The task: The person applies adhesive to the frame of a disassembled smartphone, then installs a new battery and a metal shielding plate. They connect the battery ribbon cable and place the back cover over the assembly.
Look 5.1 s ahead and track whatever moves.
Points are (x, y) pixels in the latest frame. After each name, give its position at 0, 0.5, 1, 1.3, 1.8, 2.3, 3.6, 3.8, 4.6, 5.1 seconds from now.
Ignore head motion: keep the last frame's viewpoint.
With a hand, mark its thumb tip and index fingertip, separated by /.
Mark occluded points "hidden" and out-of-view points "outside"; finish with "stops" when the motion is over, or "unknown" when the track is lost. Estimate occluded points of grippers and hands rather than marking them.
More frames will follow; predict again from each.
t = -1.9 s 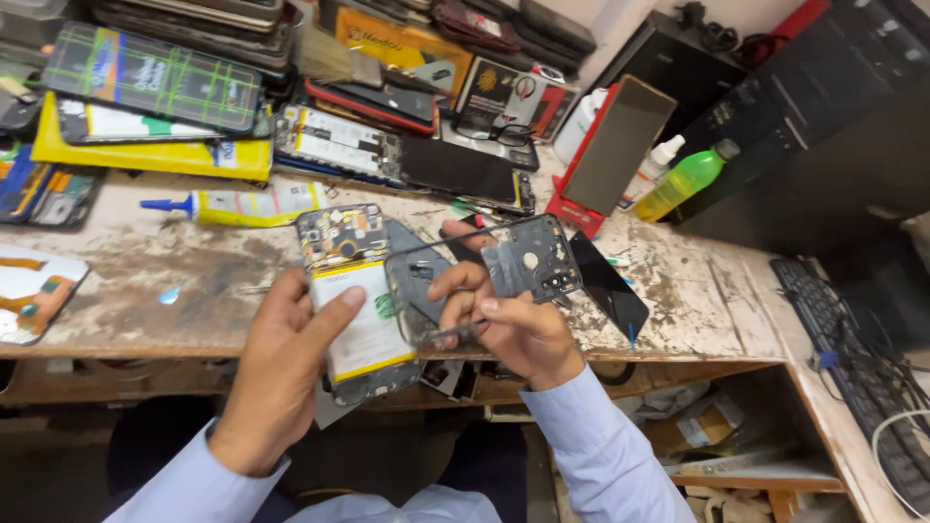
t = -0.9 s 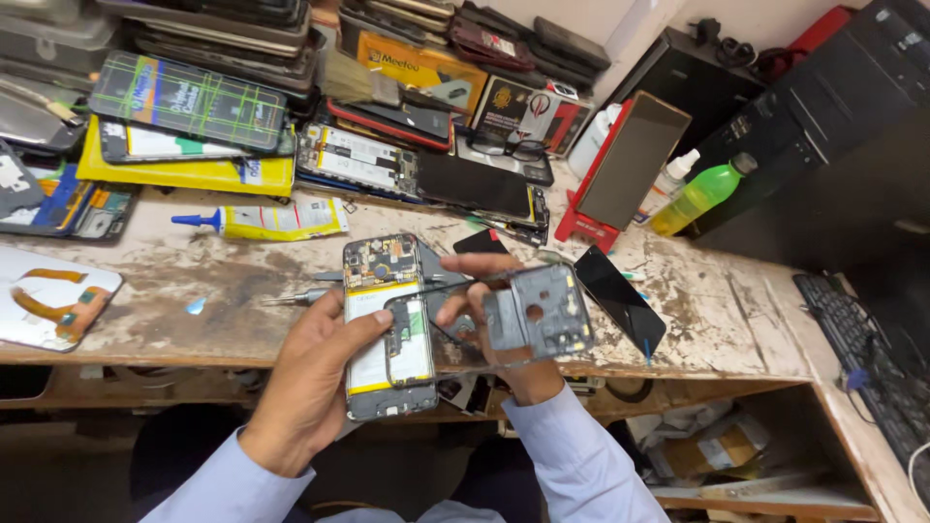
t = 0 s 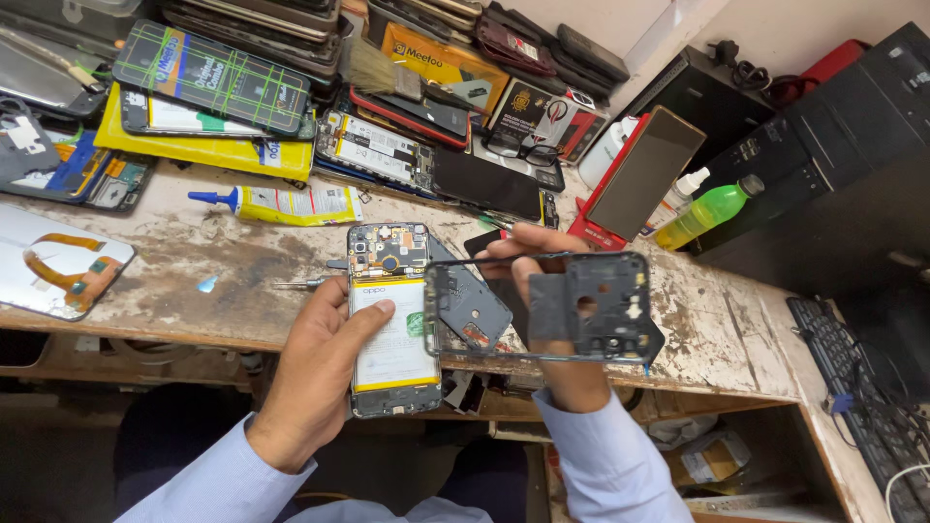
opened smartphone body with white battery: (394, 320) (399, 294) (424, 283) (427, 277) (421, 280) (426, 282) (401, 265) (391, 271) (382, 283) (385, 288)
black plastic phone midframe: (538, 307) (505, 232) (424, 271) (423, 265) (418, 272) (425, 278) (399, 262) (389, 269) (381, 280) (384, 285)
left hand: (384, 305)/(391, 286) (369, 291)/(384, 262) (381, 275)/(404, 248) (400, 281)/(405, 246) (402, 279)/(407, 249) (403, 287)/(413, 252) (384, 290)/(385, 252) (375, 294)/(372, 253) (369, 313)/(364, 267) (375, 315)/(367, 268)
right hand: (523, 261)/(523, 229) (509, 257)/(498, 205) (455, 251)/(442, 208) (450, 246)/(442, 205) (445, 256)/(435, 214) (464, 259)/(452, 236) (423, 366)/(412, 367) (414, 371)/(403, 370) (488, 332)/(469, 341) (495, 340)/(478, 322)

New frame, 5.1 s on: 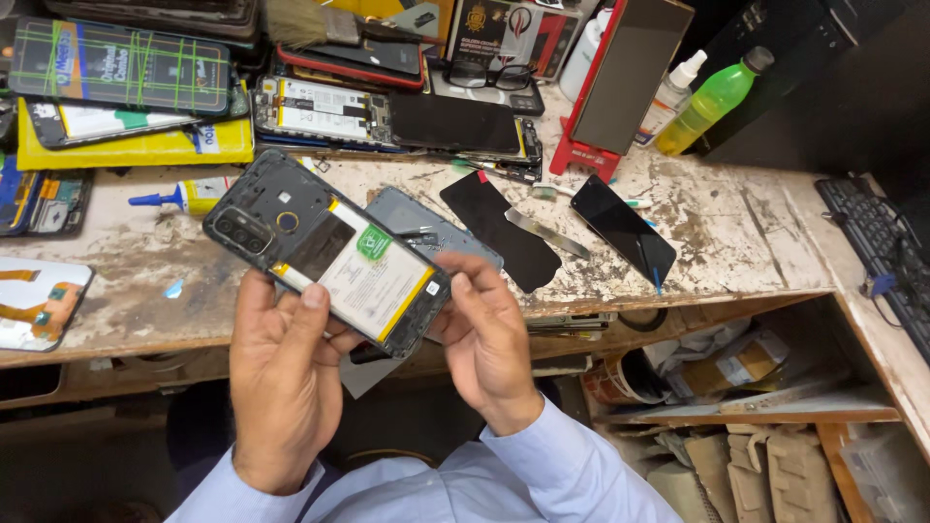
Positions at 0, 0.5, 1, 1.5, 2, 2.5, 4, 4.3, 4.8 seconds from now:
opened smartphone body with white battery: (328, 253) (323, 247) (317, 249) (309, 248) (308, 253) (340, 265) (378, 315) (397, 330) (398, 328)
black plastic phone midframe: (325, 250) (319, 244) (314, 246) (305, 246) (303, 251) (335, 263) (376, 310) (395, 326) (397, 323)
left hand: (313, 286)/(299, 236) (303, 274)/(293, 232) (306, 278)/(302, 254) (305, 283)/(293, 254) (305, 296)/(291, 271) (309, 284)/(322, 251) (348, 337)/(360, 284) (368, 351)/(385, 301) (368, 351)/(380, 290)
right hand: (468, 285)/(447, 269) (411, 327)/(442, 262) (414, 331)/(441, 255) (397, 330)/(435, 254) (406, 329)/(409, 339) (404, 342)/(428, 311) (433, 275)/(418, 267) (439, 251)/(435, 259) (435, 221)/(431, 232)

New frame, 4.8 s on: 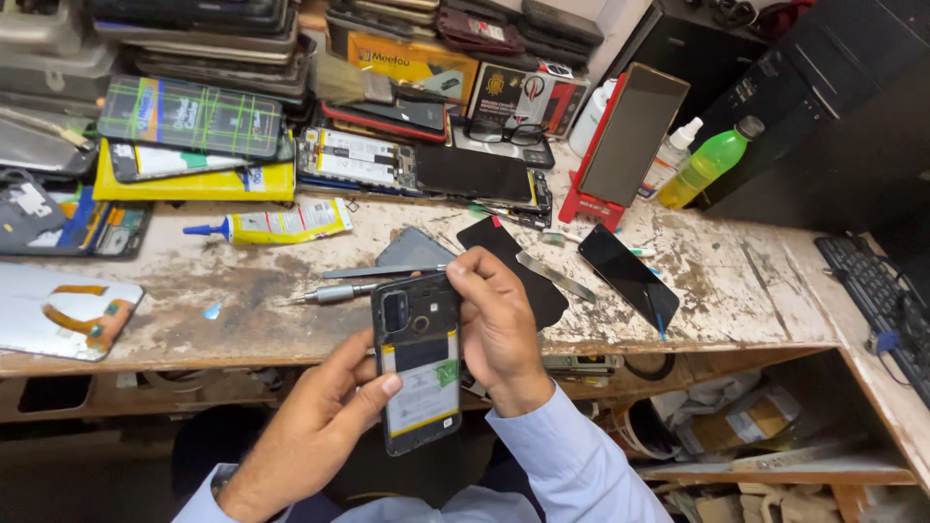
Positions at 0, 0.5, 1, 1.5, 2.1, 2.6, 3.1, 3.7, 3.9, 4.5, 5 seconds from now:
opened smartphone body with white battery: (420, 363) (414, 351) (418, 362) (409, 361) (414, 362) (417, 365) (420, 360) (430, 341) (444, 334) (452, 320) (459, 309)
black plastic phone midframe: (420, 359) (412, 346) (416, 358) (409, 356) (414, 358) (417, 360) (420, 355) (431, 336) (445, 330) (453, 316) (460, 305)
left hand: (393, 384)/(404, 328) (389, 367)/(395, 314) (393, 384)/(397, 334) (369, 297)/(374, 298) (367, 289)/(389, 294) (359, 289)/(385, 296) (368, 302)/(398, 304) (389, 342)/(412, 334) (402, 339)/(425, 334) (404, 357)/(424, 359) (405, 377)/(427, 372)
right hand: (458, 267)/(453, 277) (438, 327)/(432, 317) (440, 315)/(432, 320) (427, 323)/(419, 323) (435, 319)/(425, 321) (437, 322)/(431, 325) (448, 316)/(442, 323) (463, 303)/(449, 298) (477, 295)/(463, 284) (486, 289)/(475, 283) (496, 280)/(483, 271)

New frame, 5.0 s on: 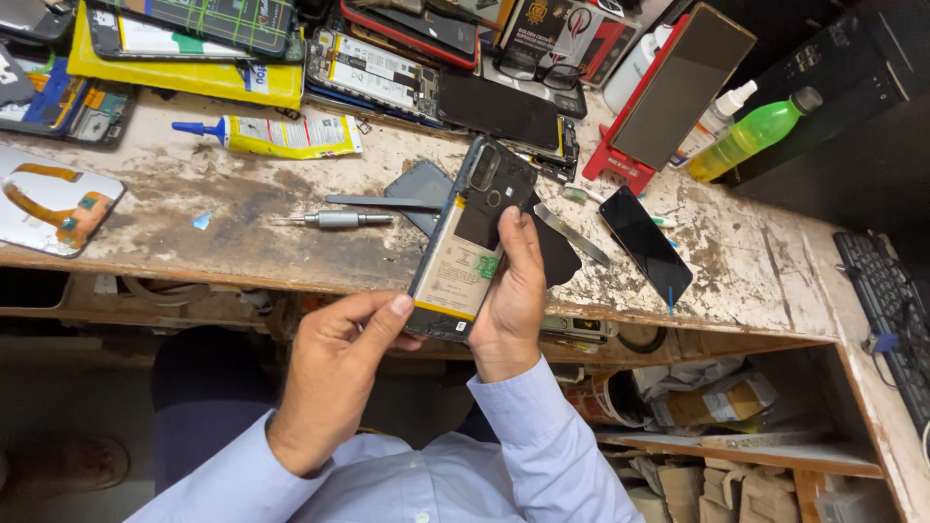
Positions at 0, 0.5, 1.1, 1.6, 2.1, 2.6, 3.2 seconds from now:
opened smartphone body with white battery: (471, 240) (476, 235) (477, 226) (462, 227) (457, 228) (458, 236) (458, 256)
black plastic phone midframe: (472, 235) (478, 231) (478, 222) (463, 223) (458, 224) (460, 232) (460, 251)
left hand: (403, 304)/(426, 303) (413, 318)/(421, 284) (404, 311)/(407, 263) (436, 308)/(419, 269) (443, 324)/(408, 269) (433, 330)/(415, 272) (385, 345)/(402, 295)
right hand: (515, 213)/(502, 202) (523, 207)/(509, 197) (527, 205)/(518, 206) (509, 210)/(502, 216) (505, 208)/(498, 228) stops

